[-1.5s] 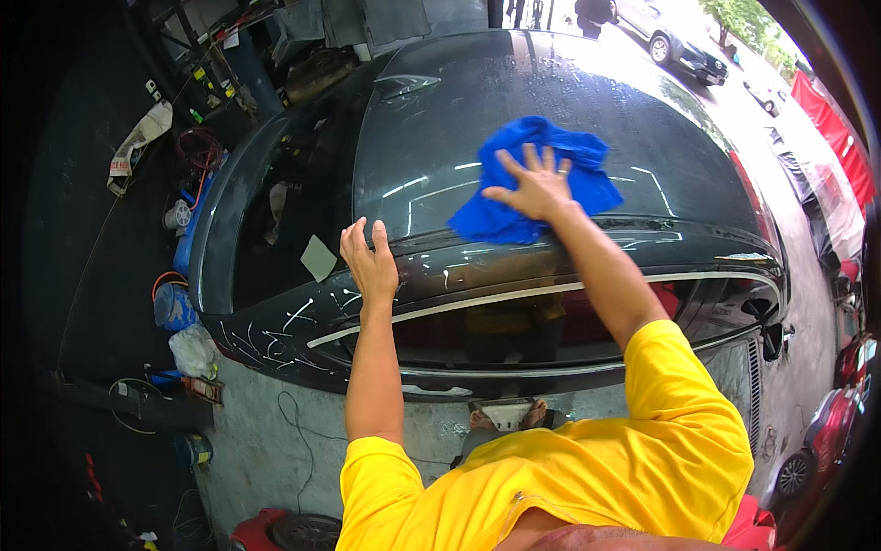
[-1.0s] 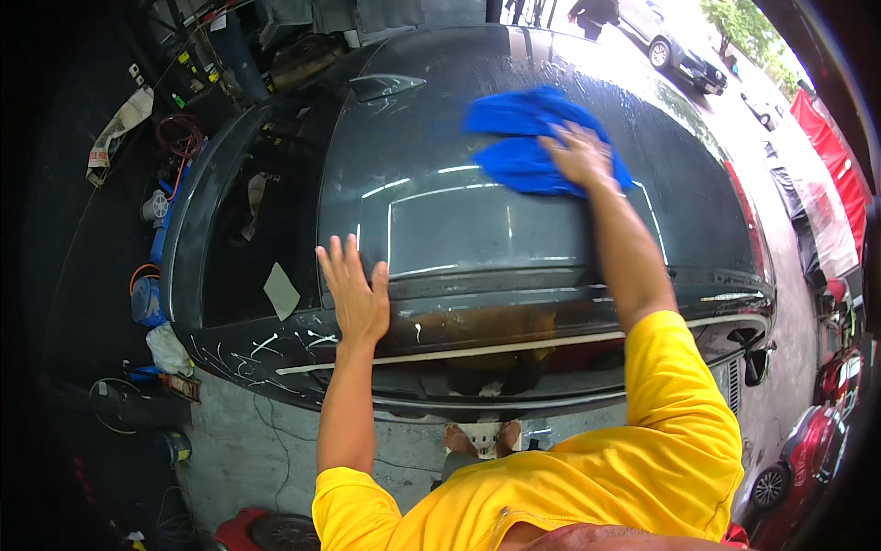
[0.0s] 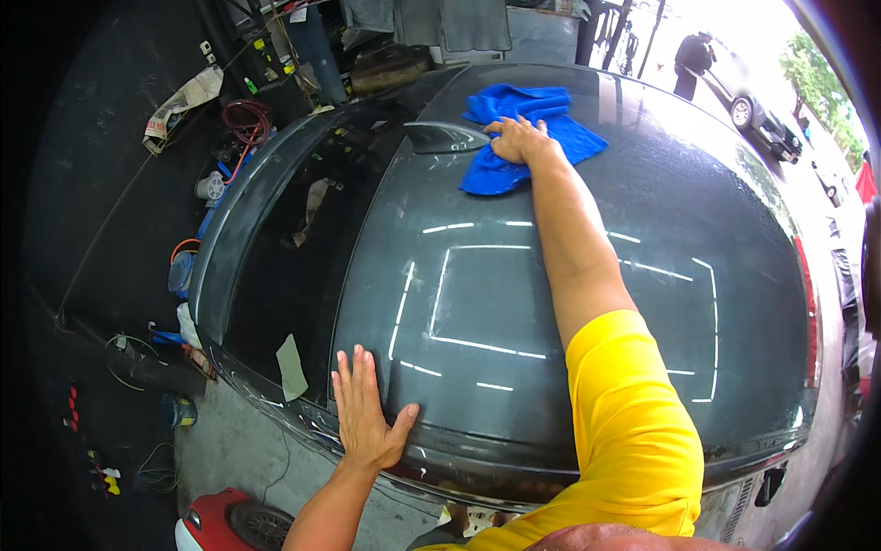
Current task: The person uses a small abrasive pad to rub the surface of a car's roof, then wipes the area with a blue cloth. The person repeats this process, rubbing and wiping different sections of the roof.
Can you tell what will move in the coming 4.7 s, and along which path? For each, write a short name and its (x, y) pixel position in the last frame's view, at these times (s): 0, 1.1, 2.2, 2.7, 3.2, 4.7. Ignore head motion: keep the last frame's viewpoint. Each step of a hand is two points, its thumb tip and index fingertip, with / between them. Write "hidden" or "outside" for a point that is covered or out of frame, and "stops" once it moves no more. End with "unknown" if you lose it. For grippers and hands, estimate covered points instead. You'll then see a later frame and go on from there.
blue microfiber cloth: (523, 134) (413, 178) (403, 164) (393, 273) (702, 297) (758, 350)
left hand: (416, 407)/(364, 354) (415, 397)/(373, 352) (406, 402)/(362, 360) (400, 391)/(352, 352) (399, 395)/(350, 352) (388, 370)/(343, 333)
right hand: (503, 142)/(495, 125) (382, 185)/(394, 161) (385, 163)/(406, 141) (367, 289)/(378, 250) (708, 299)/(726, 295) (770, 361)/(777, 363)

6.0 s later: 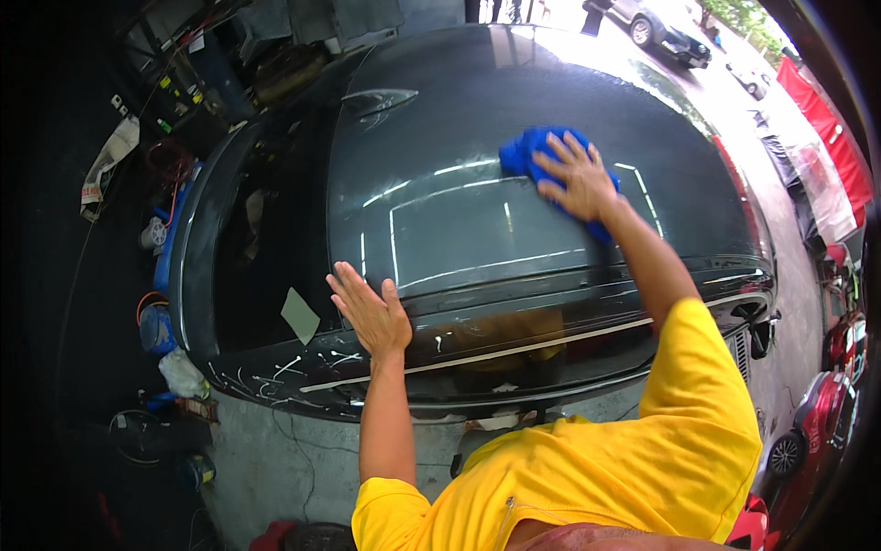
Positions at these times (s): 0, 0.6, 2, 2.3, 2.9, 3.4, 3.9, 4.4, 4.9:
blue microfiber cloth: (553, 165) (413, 223) (569, 85) (702, 141) (741, 205) (602, 208) (763, 251) (755, 265) (726, 268)
left hand: (388, 280)/(343, 263) (375, 279)/(328, 263) (572, 272)/(547, 238) stops
right hand: (542, 187)/(537, 153) (414, 265)/(398, 239) (565, 96)/(563, 81) (694, 138)/(701, 134) (724, 193)/(728, 184) (600, 242)/(589, 217) (753, 236)/(759, 234) (753, 245)/(754, 244) (742, 242)/(732, 235)

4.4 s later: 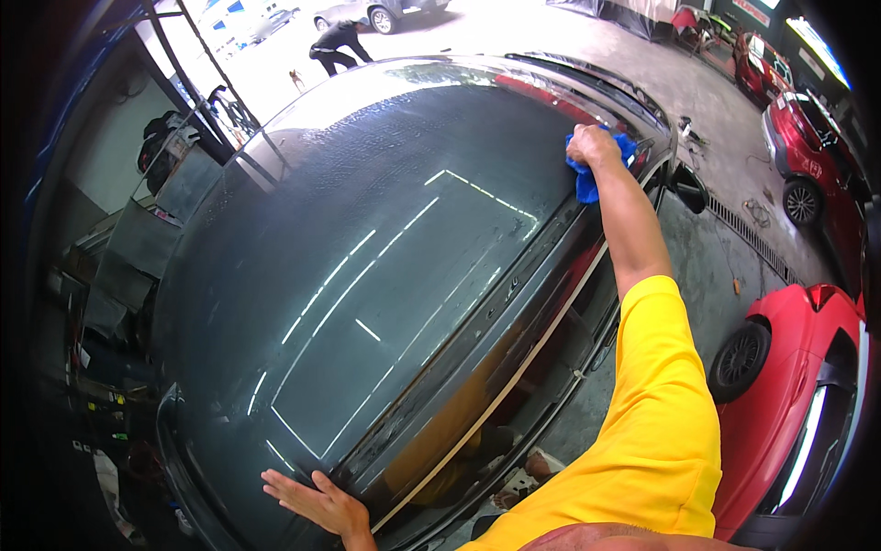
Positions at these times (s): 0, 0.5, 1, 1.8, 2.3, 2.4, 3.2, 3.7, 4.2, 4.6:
blue microfiber cloth: (600, 160) (530, 265) (637, 483) (634, 490) (666, 494) (658, 501) (665, 474) (686, 495) (721, 459) (711, 452)
left hand: (312, 472)/(269, 470) (313, 450)/(264, 457) (469, 504)/(430, 493) (650, 493)/(651, 480) (715, 489)/(720, 475) (717, 486)/(722, 472) (679, 488)/(680, 470) (698, 493)/(720, 454) (730, 480)/(734, 461) (696, 438)/(704, 432)
right hand: (576, 145)/(579, 138) (519, 215)/(500, 218) (664, 449)/(632, 445) (667, 468)/(660, 458) (699, 476)/(719, 453) (694, 478)/(708, 457) (699, 454)/(696, 451) (723, 464)/(723, 453) (693, 466)/(707, 441) (721, 453)/(734, 442)

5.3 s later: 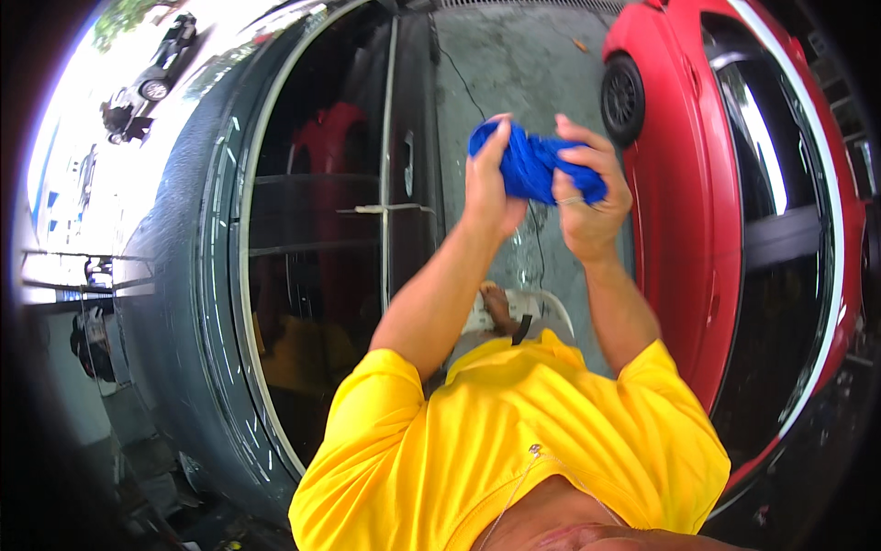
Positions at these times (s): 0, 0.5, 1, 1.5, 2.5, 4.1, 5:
blue microfiber cloth: (537, 165) (583, 164) (590, 176) (523, 171) (545, 168) (454, 250) (442, 272)
left hand: (505, 123)/(511, 123) (580, 180)/(586, 173) (573, 180)/(578, 169) (513, 183)/(521, 171) (571, 191)/(552, 193) (448, 272)/(442, 250) (388, 295)/(372, 251)
right hand: (551, 171)/(561, 155) (499, 196)/(503, 194) (504, 174)/(505, 169) (531, 189)/(519, 199) (473, 225)/(479, 216) (476, 250)/(471, 226) (477, 238)/(470, 206)

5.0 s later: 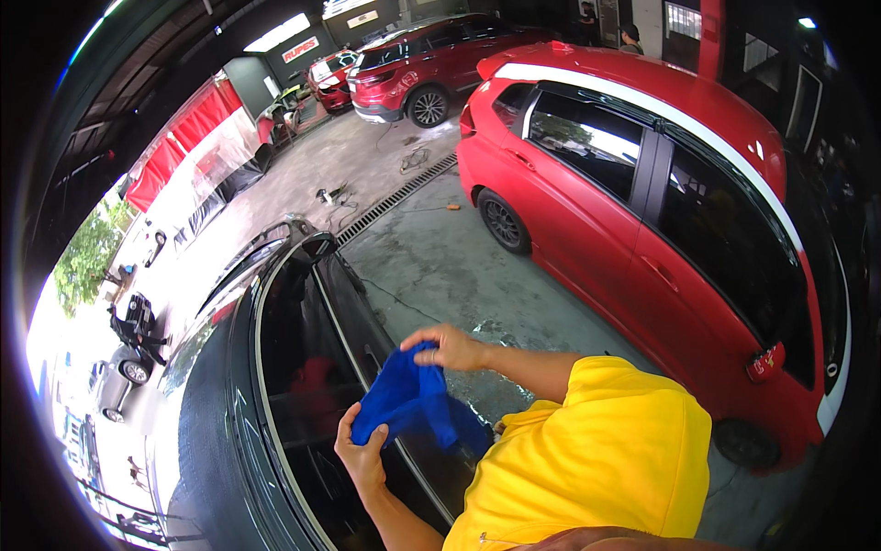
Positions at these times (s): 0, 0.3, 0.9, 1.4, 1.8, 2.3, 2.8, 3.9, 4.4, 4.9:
blue microfiber cloth: (410, 395) (403, 414) (251, 513) outside (212, 550) (200, 419) outside (230, 502) (211, 461) (217, 321)
left hand: (385, 426)/(360, 406) (371, 461)/(365, 458) outside outside outside outside outside outside outside outside
right hand: (417, 364)/(402, 349) (429, 336)/(408, 332) (174, 442)/(156, 423) outside outside/(203, 549) (190, 452)/(184, 433) outside (255, 545)/(233, 532) (209, 467)/(199, 457) (207, 346)/(204, 340)

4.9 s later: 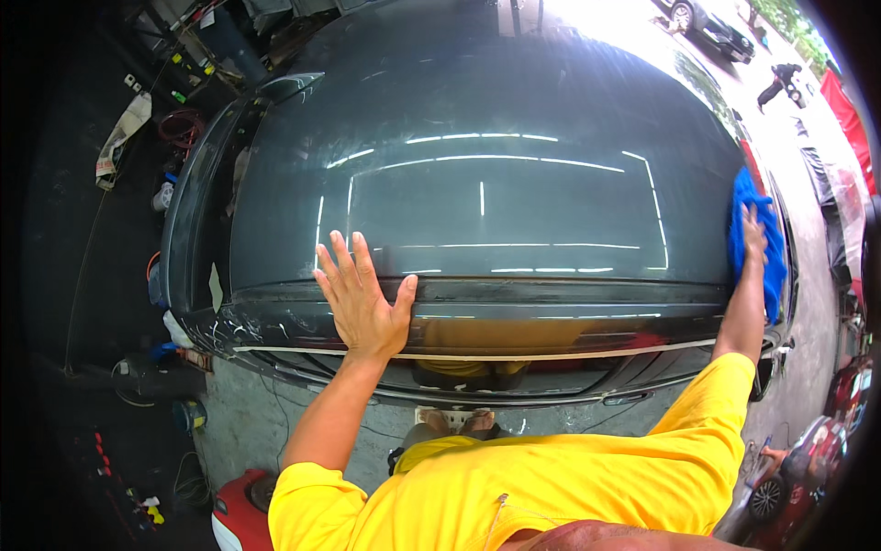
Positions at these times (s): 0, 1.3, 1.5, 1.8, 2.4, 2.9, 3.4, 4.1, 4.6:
blue microfiber cloth: (757, 242) (333, 286) (296, 282) (266, 269) (529, 262) (300, 253) (319, 250) (269, 157) (338, 204)
left hand: (402, 281)/(346, 239) (290, 465)/(262, 465) (284, 476)/(260, 478) (290, 447)/(262, 440) (255, 416)/(228, 409) (215, 375)/(192, 348) (351, 249)/(315, 210) (269, 137)/(242, 144) (348, 193)/(337, 152)
right hand: (741, 213)/(744, 205) (326, 325)/(315, 280) (275, 306)/(269, 274) (248, 317)/(252, 311) (566, 229)/(574, 230) (266, 87)/(277, 105) (451, 224)/(477, 185) (524, 280)/(540, 245) (536, 278)/(553, 252)

